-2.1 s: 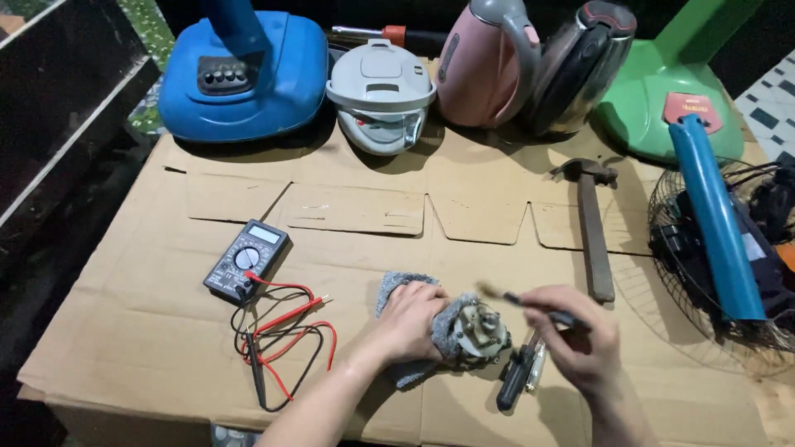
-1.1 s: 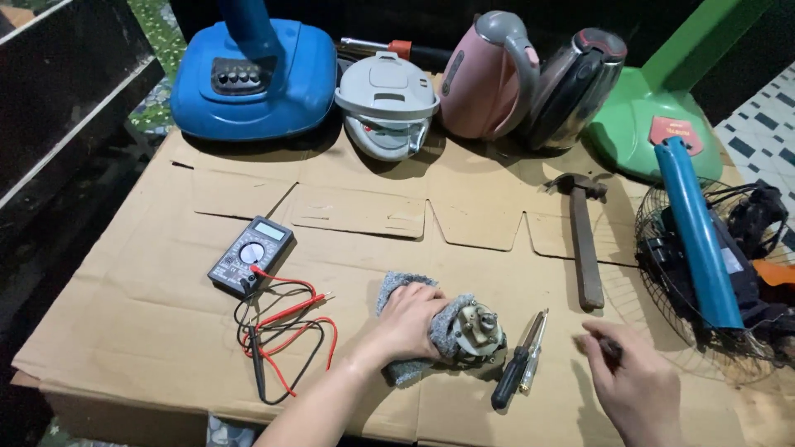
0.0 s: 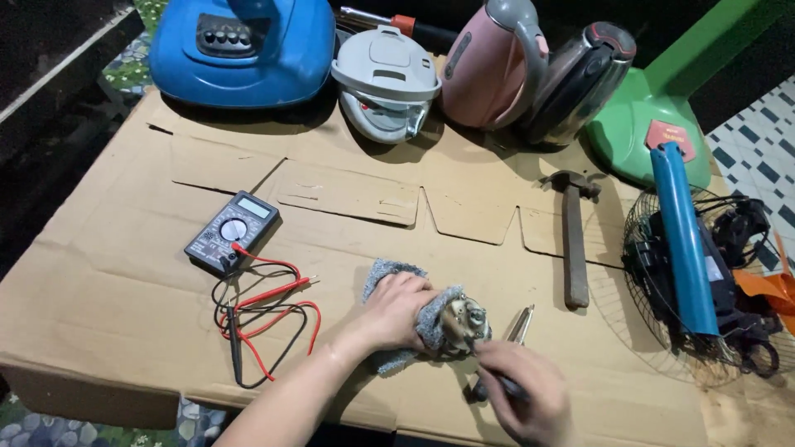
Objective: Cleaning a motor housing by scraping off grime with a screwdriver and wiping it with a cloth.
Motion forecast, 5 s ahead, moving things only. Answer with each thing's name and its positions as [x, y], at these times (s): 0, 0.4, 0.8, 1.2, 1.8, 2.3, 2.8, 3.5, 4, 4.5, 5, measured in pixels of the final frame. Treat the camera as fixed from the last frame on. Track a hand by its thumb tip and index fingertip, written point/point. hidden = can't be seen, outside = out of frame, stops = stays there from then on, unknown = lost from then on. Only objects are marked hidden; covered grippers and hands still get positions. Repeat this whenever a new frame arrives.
small black-handled brush: [484, 360] [523, 350] [520, 315] [560, 338] [531, 366] [513, 348] [522, 341] [496, 306] [473, 329] [540, 384] [538, 339]
right hand: [483, 367]/[483, 359] [521, 358]/[525, 353] [519, 311]/[522, 305] [552, 340]/[560, 334] [535, 373]/[535, 365] [510, 360]/[508, 348] [521, 350]/[517, 341] [495, 323]/[492, 320] [483, 343]/[471, 347] [538, 394]/[542, 401] [540, 344]/[536, 344]

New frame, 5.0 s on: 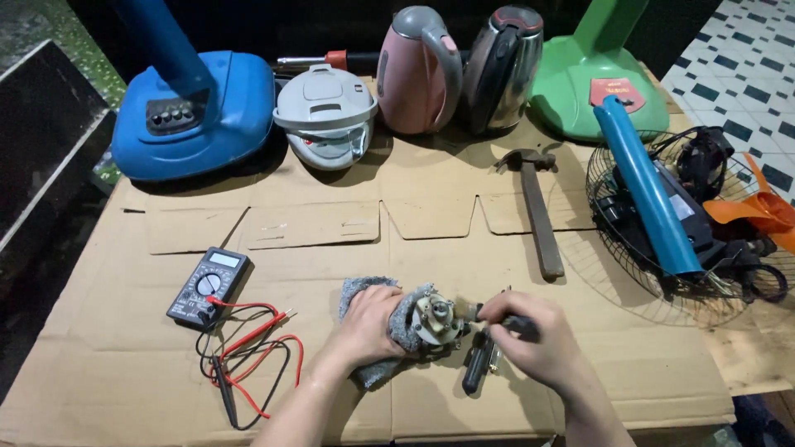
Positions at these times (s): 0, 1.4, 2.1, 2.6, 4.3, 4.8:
small black-handled brush: [494, 318] [478, 342] [426, 264] [371, 268] [513, 335] [513, 335]
left hand: [419, 362]/[411, 299] [414, 359]/[411, 300] [404, 358]/[400, 305] [412, 360]/[400, 313] [412, 340]/[411, 284] [411, 340]/[417, 286]
right hand: [497, 322]/[492, 323] [483, 347]/[480, 341] [467, 240]/[460, 235] [389, 261]/[389, 257] unknown

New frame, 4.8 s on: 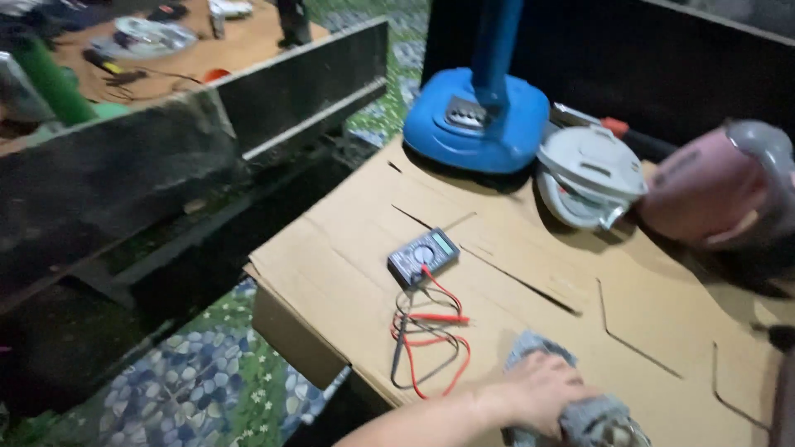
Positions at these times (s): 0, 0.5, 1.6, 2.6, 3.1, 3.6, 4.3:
metal motor housing wrapped in grey cloth: [602, 426] [601, 445] stops
black digital multimeter: [422, 257] [422, 257] [430, 277] [436, 304] stops
red and black test probes with leads: [425, 332] [422, 333] [542, 442] outside outside outside outside
left hand: [569, 440]/[603, 395] [564, 446]/[593, 398] [560, 427]/[585, 403] outside/[588, 403] outside/[596, 404] outside/[603, 408] outside/[601, 410]

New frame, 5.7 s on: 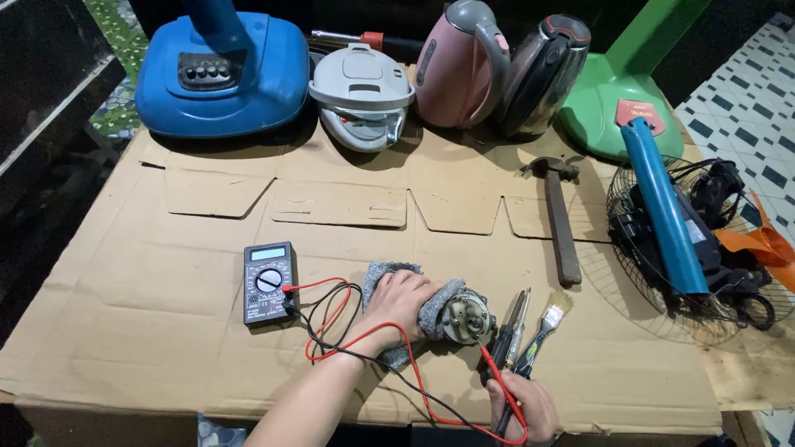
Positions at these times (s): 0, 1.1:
red and black test probes with leads: [498, 379] [472, 380]
right hand: [490, 379]/[506, 378] [469, 388]/[464, 379]

